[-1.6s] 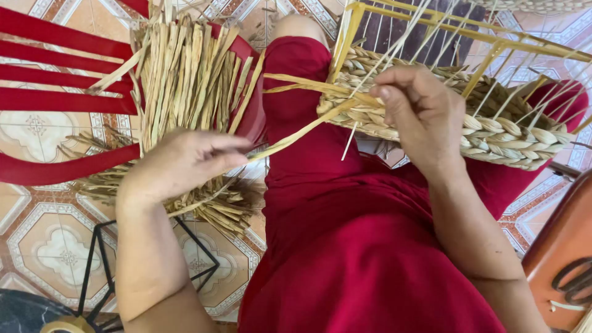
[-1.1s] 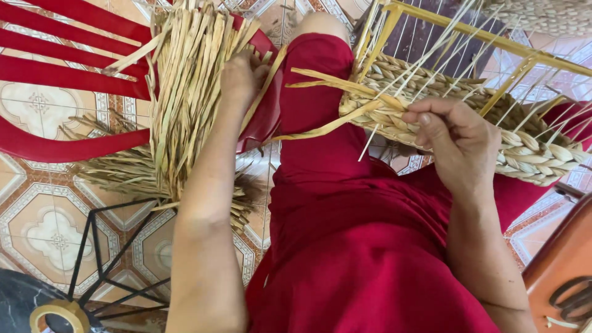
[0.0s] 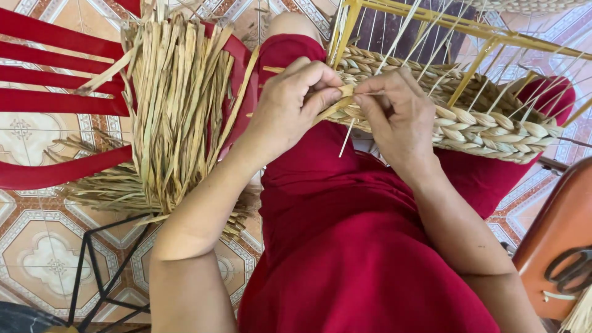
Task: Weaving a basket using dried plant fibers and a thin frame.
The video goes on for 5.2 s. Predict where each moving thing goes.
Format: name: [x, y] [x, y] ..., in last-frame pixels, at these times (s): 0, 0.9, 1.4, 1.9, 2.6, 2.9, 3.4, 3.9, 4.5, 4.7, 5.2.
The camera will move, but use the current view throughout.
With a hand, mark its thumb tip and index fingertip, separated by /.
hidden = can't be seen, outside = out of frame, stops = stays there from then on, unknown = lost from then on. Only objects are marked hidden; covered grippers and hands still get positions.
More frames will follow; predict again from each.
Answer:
woven basket with yellow frame: [453, 88] [454, 87] [449, 85] [450, 88] [455, 89] [449, 85] [444, 85] [442, 88] [443, 90] [440, 89] [447, 90]
long tapered dried fiber strand: [328, 108] [337, 110] [219, 79] [321, 28] [351, 33] [327, 36] [318, 40] [260, 68] [256, 53] [248, 35] [222, 119]
left hand: [340, 94]/[335, 84] [318, 119]/[323, 101] [289, 87]/[286, 92] [326, 117]/[312, 109] [336, 57]/[349, 51] [300, 56]/[307, 52] [269, 58]/[269, 53] [263, 133]/[268, 130] [320, 110]/[316, 98] [303, 95]/[307, 97] [323, 77]/[326, 73]
right hand: [358, 95]/[366, 91] [353, 75]/[359, 72] [334, 96]/[332, 80] [347, 84]/[351, 71] [339, 101]/[337, 82] [415, 96]/[406, 81] [446, 93]/[435, 80] [343, 70]/[337, 55] [310, 66]/[315, 64] [310, 63]/[304, 52] [323, 108]/[323, 102]

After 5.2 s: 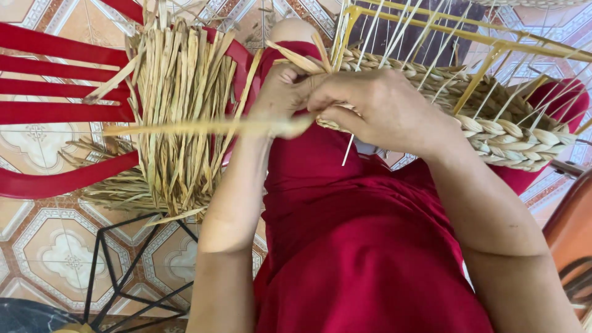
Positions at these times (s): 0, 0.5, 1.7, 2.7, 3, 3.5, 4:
long tapered dried fiber strand: [222, 126] [278, 141] [260, 122] [282, 133] [495, 118] [509, 80] [469, 105]
left hand: [325, 79]/[327, 75] [331, 70]/[333, 68] [319, 85]/[332, 72] [346, 91]/[339, 68] [335, 84]/[350, 73] [338, 80]/[338, 79] [355, 83]/[369, 73]
right hand: [325, 113]/[324, 108] [367, 82]/[365, 47] [351, 114]/[353, 112] [332, 102]/[344, 79] [423, 93]/[413, 93] [363, 75]/[360, 48] [413, 106]/[434, 78]

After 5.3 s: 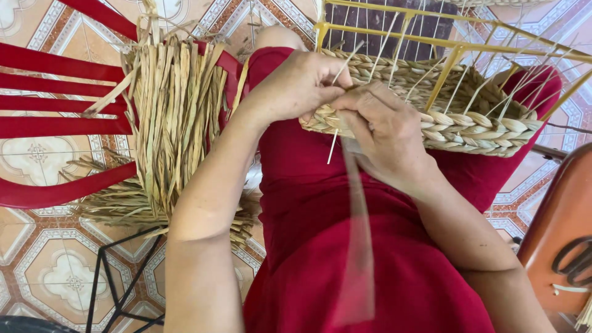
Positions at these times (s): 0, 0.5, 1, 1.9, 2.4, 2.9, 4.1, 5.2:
woven basket with yellow frame: [433, 88] [434, 89] [404, 92] [395, 86] [428, 88] [443, 88] stops
long tapered dried fiber strand: [356, 203] [406, 139] [359, 144] [359, 144] [359, 144] [359, 144] [468, 143] [408, 165]
flat dried fiber strand: hidden hidden hidden [182, 85] [374, 136] [351, 50] [379, 102] [479, 100]
left hand: [348, 93]/[345, 87] [359, 87]/[358, 92] [150, 103]/[148, 96] [176, 109]/[175, 101] [305, 159]/[311, 142] [346, 92]/[343, 78] [353, 86]/[343, 76] [363, 102]/[362, 100]
right hand: [342, 109]/[345, 104] [361, 106]/[368, 104] [431, 113]/[426, 106] [431, 115]/[425, 107] [429, 129]/[415, 105] [561, 177]/[557, 165] [364, 131]/[380, 121] [416, 124]/[408, 100]

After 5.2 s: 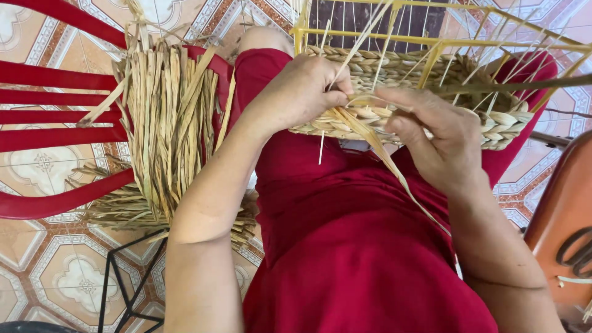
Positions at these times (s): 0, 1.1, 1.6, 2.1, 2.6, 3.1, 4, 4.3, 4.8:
woven basket with yellow frame: [416, 81] [418, 81] [418, 79] [417, 77] [420, 78] [424, 79] [427, 81] stops
long tapered dried fiber strand: [388, 162] [441, 119] [465, 68] [418, 116] [444, 132] [436, 136] [421, 141] [421, 141] [502, 99]
flat dried fiber strand: [462, 89] [431, 106] [399, 144] [395, 165] [399, 170] [494, 78] [439, 118] [451, 120] [440, 128]
left hand: [346, 98]/[345, 96] [365, 106]/[359, 100] [353, 89]/[351, 83] [375, 95]/[378, 90] [364, 95]/[368, 66] [382, 94]/[380, 88] [401, 89]/[404, 96] [381, 81]/[384, 74] [412, 118]/[405, 108]
right hand: [393, 119]/[385, 95] [398, 107]/[411, 104] [393, 86]/[388, 81] [418, 122]/[431, 102] [400, 153]/[385, 139] [408, 92]/[407, 83] [433, 130]/[444, 120] [455, 126]/[466, 127] [456, 104]/[468, 99]

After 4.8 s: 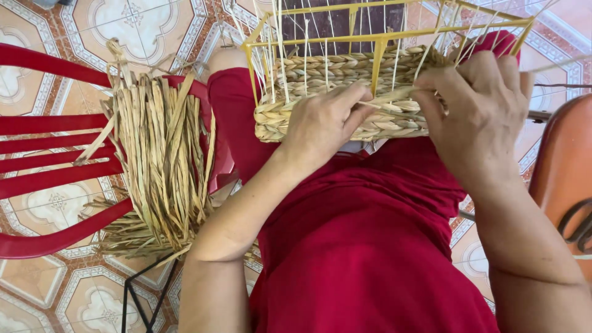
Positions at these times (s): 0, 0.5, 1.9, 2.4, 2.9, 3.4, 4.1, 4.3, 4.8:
woven basket with yellow frame: [377, 76] [374, 76] [375, 76] [374, 70] [372, 80] [372, 79] [371, 75] [366, 78] [353, 88]
long tapered dried fiber strand: [453, 83] [353, 25] [474, 75] [485, 108] [463, 65] [456, 209] [456, 197] [450, 193] [394, 158]
flat dried fiber strand: [403, 120] [393, 130] [395, 142] [383, 129] [435, 115] [437, 147] [425, 110] [419, 111] hidden
left hand: [375, 114]/[365, 105] [367, 93]/[359, 95] [351, 76]/[357, 69] [365, 108]/[382, 98] [380, 102]/[380, 97] [382, 109]/[381, 100] [393, 96]/[398, 92] [382, 96]/[385, 82] [160, 132]/[156, 128]
right hand: [409, 95]/[419, 89] [399, 89]/[391, 66] [478, 108]/[471, 106] [386, 151]/[397, 140] [466, 126]/[460, 102] [402, 96]/[396, 83] [433, 117]/[453, 115] [437, 120]/[451, 113] [375, 190]/[367, 178]

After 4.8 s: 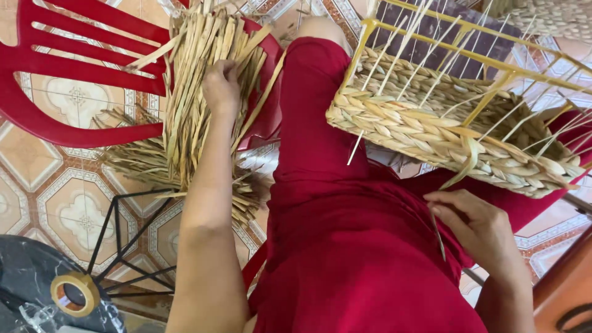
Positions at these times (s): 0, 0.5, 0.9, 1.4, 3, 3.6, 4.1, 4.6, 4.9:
woven basket with yellow frame: [458, 104] [458, 104] [458, 104] [458, 104] [487, 107] [476, 106] [471, 109] [479, 107] [468, 106]
long tapered dried fiber strand: [449, 183] [449, 183] [449, 183] [449, 183] [449, 183] [449, 183] [454, 212] [562, 114] [573, 184]
broad dried fiber strand: hidden [225, 35] [224, 56] [316, 69] [559, 156] [576, 178] [565, 180] outside [566, 198]
left hand: [232, 69]/[231, 63] [220, 60]/[219, 54] [233, 82]/[225, 75] [297, 103]/[295, 99] [495, 135]/[502, 119] [478, 149]/[480, 141] [499, 126]/[497, 115] [497, 132]/[493, 126] [498, 126]/[496, 122]
right hand: [436, 210]/[432, 196] [454, 200]/[450, 182] [433, 199]/[431, 180] [379, 145]/[378, 117] outside [509, 142]/[516, 133] [476, 170]/[506, 169] [551, 157]/[555, 150] [545, 129]/[543, 127]

